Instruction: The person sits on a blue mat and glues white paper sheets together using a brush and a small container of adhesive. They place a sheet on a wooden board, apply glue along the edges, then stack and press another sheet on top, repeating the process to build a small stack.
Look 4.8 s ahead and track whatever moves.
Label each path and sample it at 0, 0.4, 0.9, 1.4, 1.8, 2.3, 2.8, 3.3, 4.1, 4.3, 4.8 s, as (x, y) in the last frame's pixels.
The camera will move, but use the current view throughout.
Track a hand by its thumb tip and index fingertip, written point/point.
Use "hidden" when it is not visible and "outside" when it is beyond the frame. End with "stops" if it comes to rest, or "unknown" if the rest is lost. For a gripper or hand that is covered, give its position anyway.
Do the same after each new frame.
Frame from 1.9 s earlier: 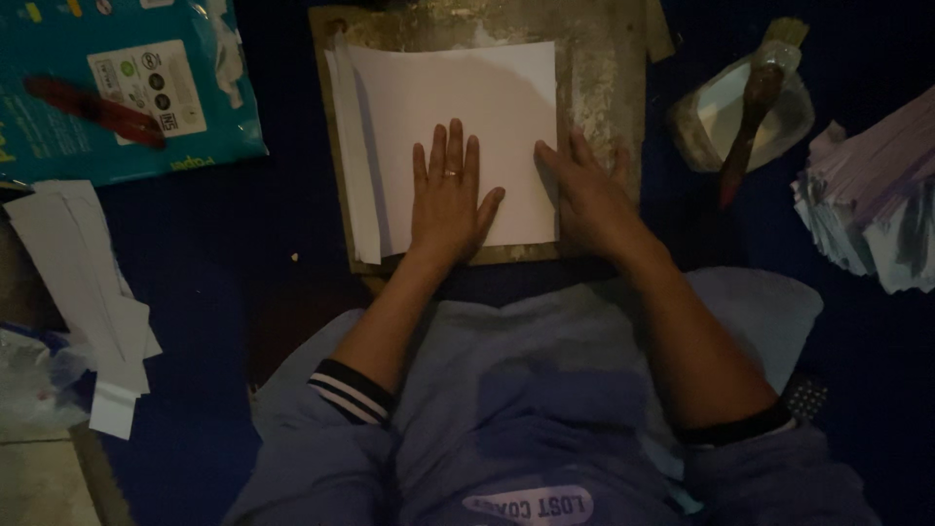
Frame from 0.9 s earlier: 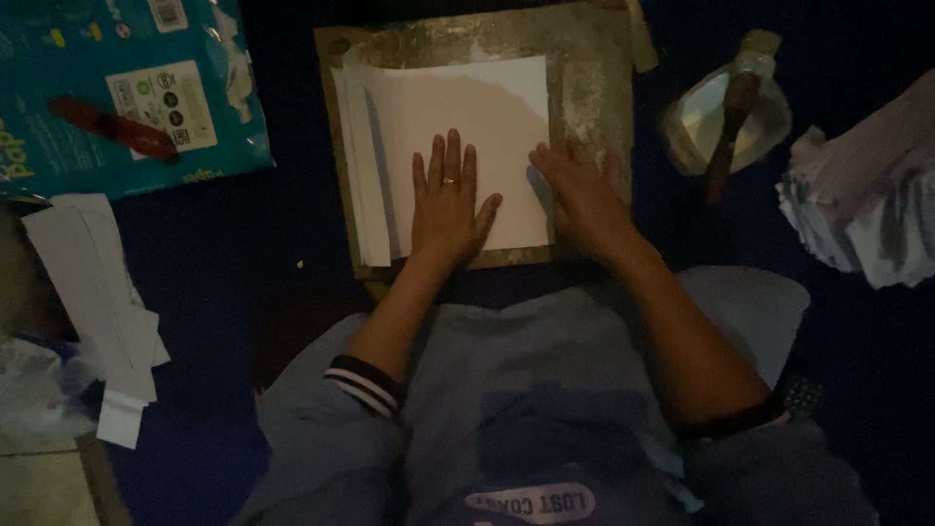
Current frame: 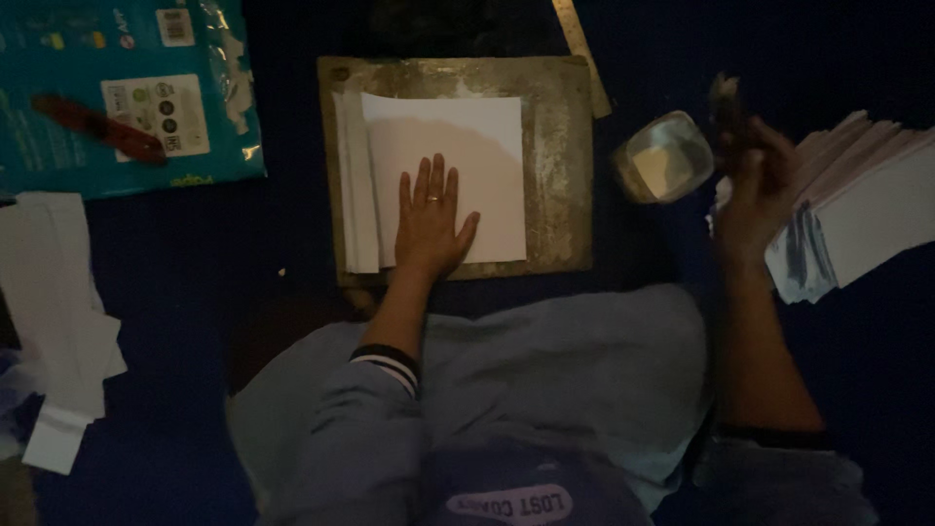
wooden-handled glue brush: (733, 124) (716, 152) (732, 151) (568, 148) (560, 150) (560, 105) (554, 148) (548, 221) (547, 204) (553, 260) (554, 212)
left hand: (474, 213)/(449, 166) (471, 213)/(448, 165) (474, 217)/(451, 168) (490, 227)/(462, 173) (490, 229)/(465, 173) (492, 230)/(466, 172) (488, 225)/(465, 173) stops
right hand: (741, 155)/(748, 133) (719, 142)/(728, 141) (734, 147)/(728, 151) (587, 149)/(590, 147) (563, 140)/(575, 136) (560, 119)/(578, 112) (559, 174)/(571, 159) (546, 227)/(556, 217) (554, 219)/(564, 206) (553, 254)/(562, 246) (553, 213)/(568, 200)

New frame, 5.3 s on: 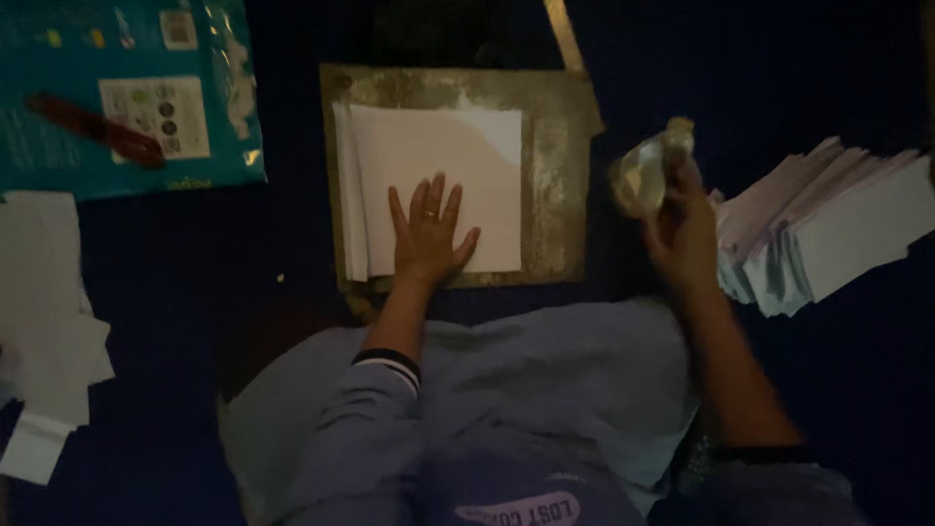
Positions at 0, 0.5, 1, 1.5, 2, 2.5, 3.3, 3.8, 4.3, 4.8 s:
wooden-handled glue brush: (675, 172) (694, 170) stops
wooden board: (459, 178) (459, 157) (464, 160) (341, 149) (325, 179) stops
white paper sheet: (435, 191) (438, 167) (421, 158) (310, 147) (312, 160) (280, 145) (569, 207) (550, 207) (547, 212) (532, 201)
left hand: (476, 231)/(455, 184) (473, 198)/(453, 149) (454, 193)/(439, 141) (346, 171)/(307, 119) (205, 155)/(165, 128) (168, 148)/(150, 145) (499, 188)/(494, 161) (511, 247)/(503, 157) (506, 240)/(504, 146) (479, 177)/(478, 129)
right hand: (642, 203)/(656, 179) (570, 204)/(595, 194) (560, 218)/(550, 198) (465, 170)/(454, 180) (574, 207)/(562, 198) (554, 198)/(548, 185) (620, 228)/(633, 171) (536, 189)/(530, 160) (509, 205)/(504, 161) (518, 332)/(509, 297)

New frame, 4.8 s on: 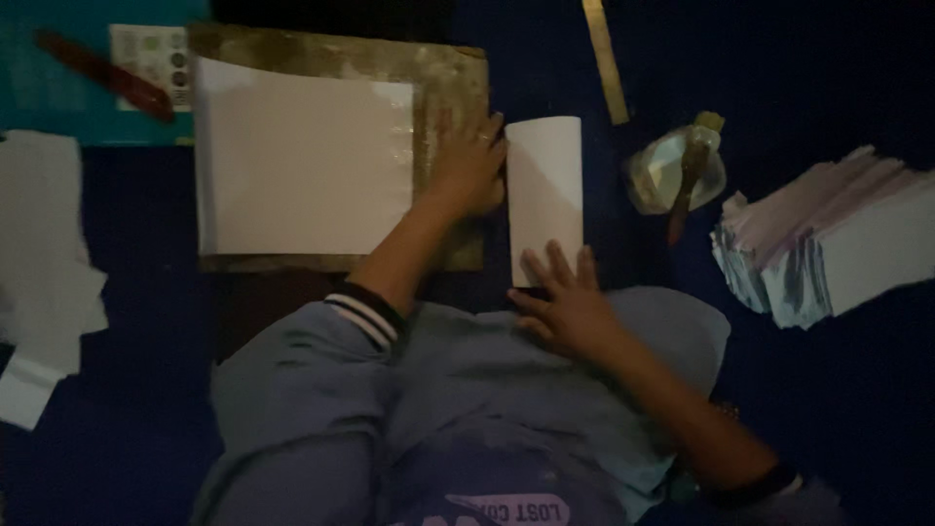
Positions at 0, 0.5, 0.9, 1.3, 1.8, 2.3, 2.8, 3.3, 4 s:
white paper sheet: (307, 164) (341, 160) (320, 153) (530, 178) (562, 220) (554, 218) (551, 214) (549, 210) (561, 189)
left hand: (494, 176)/(496, 129) (236, 154)/(224, 148) (242, 194)/(227, 175) (437, 203)/(408, 144) (515, 230)/(510, 168) (506, 246)/(507, 161) (505, 240)/(502, 158) (506, 237)/(501, 144) (524, 214)/(516, 129)
right hand: (523, 330)/(515, 296) (566, 250)/(582, 212) (565, 246)/(582, 208) (594, 220)/(601, 185) (578, 203)/(593, 150) (512, 215)/(512, 170) (513, 268)/(508, 226) (525, 187)/(540, 141) (541, 231)/(558, 188)

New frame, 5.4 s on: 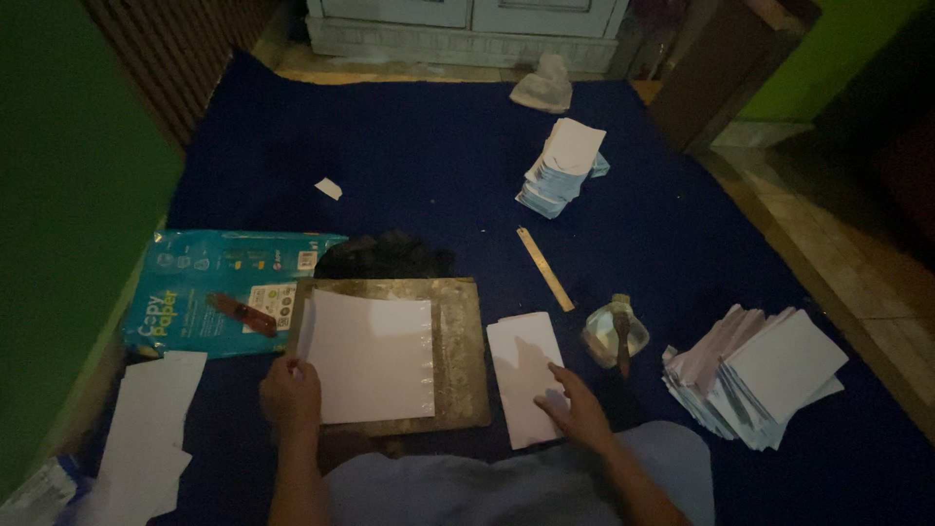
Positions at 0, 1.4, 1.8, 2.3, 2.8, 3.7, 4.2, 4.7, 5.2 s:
white paper sheet: (368, 358) (540, 371) (547, 383) (549, 391) (552, 391) (543, 385) (543, 385) hidden hidden
white paper sheet: hidden (366, 369) (366, 369) (366, 369) (366, 369) (376, 372) (425, 362) (562, 397) (550, 406)
left hand: (301, 362)/(292, 361) (478, 375)/(472, 370) (512, 399)/(510, 364) (524, 427)/(513, 359) (522, 425)/(518, 347) (306, 384)/(291, 376) (343, 403)/(339, 379) (519, 411)/(517, 382) (523, 446)/(510, 369)
right hand: (539, 401)/(553, 367) (582, 369)/(587, 336) (561, 373)/(559, 351) (534, 382)/(528, 352) (519, 393)/(517, 361) (533, 447)/(531, 414) (516, 433)/(530, 381) (600, 391)/(593, 355) (524, 409)/(519, 376)

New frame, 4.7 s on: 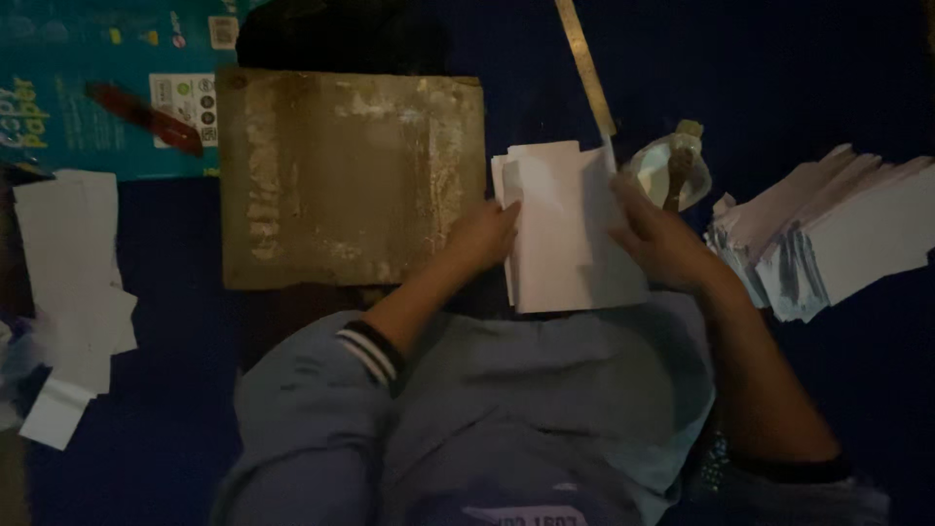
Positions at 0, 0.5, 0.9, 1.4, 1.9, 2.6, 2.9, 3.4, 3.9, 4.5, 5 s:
white paper sheet: (571, 229) (553, 233) (553, 234) (541, 218) (541, 206) (549, 205) (572, 200) (566, 216) (504, 221) (501, 219) (521, 216)
left hand: (515, 232)/(516, 198) (513, 270)/(511, 184) (514, 270)/(514, 185) (520, 255)/(512, 176) (517, 242)/(512, 163) (535, 206)/(500, 153) (553, 219)/(513, 121) (493, 212)/(489, 199) (462, 221)/(442, 208) (456, 224)/(445, 210) (462, 216)/(470, 197)
right hand: (620, 226)/(621, 180) (521, 231)/(520, 192) (516, 239)/(513, 197) (528, 301)/(519, 261) (531, 239)/(550, 187) (562, 205)/(570, 182) (562, 210)/(570, 183) (495, 183)/(486, 148) (525, 167)/(552, 133) (532, 171)/(570, 147) (544, 209)/(564, 157)

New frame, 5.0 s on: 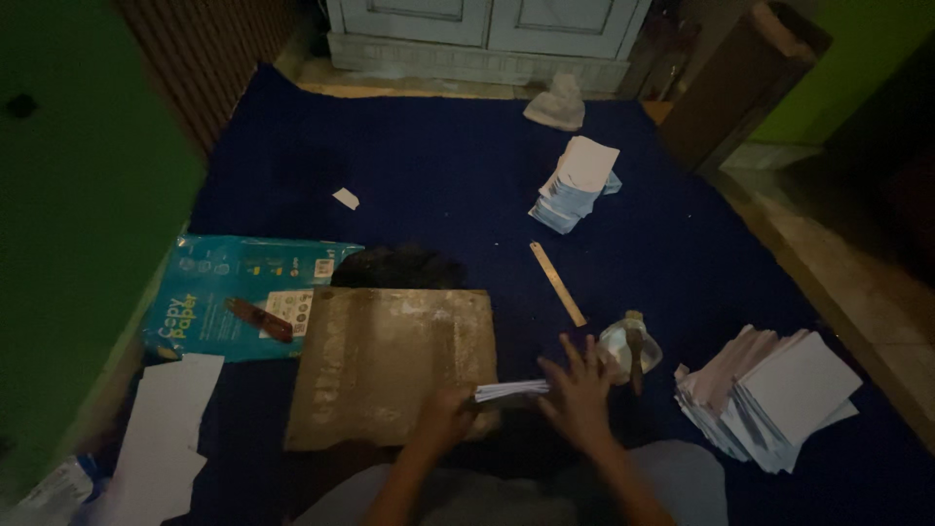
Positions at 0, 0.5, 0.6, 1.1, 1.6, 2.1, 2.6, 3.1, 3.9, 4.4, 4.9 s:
wooden board: (396, 364) (396, 364) (396, 364) (396, 364) (396, 364) (396, 364) (386, 367) (386, 370) (435, 352) (455, 358) (453, 360)
white paper sheet: (511, 393) (522, 413) (537, 405) (578, 402) (591, 392) (711, 325) (742, 363) (682, 400) stops
left hand: (472, 412)/(477, 396) (523, 402)/(491, 363) (531, 408)/(516, 382) (533, 422)/(537, 435) (530, 419)/(534, 433) (519, 415)/(510, 385) (394, 381)/(367, 366) (317, 387)/(276, 390) (347, 374)/(341, 378) (368, 375)/(374, 379) (365, 414)/(347, 412)
right hand: (537, 400)/(544, 358) (552, 388)/(557, 369) (563, 389)/(568, 378) (633, 371)/(613, 378) (653, 368)/(623, 354) (685, 367)/(677, 365) (753, 378)/(783, 369) (507, 422)/(506, 416) (544, 400)/(537, 387) (560, 404)/(553, 394) (556, 412)/(564, 395)

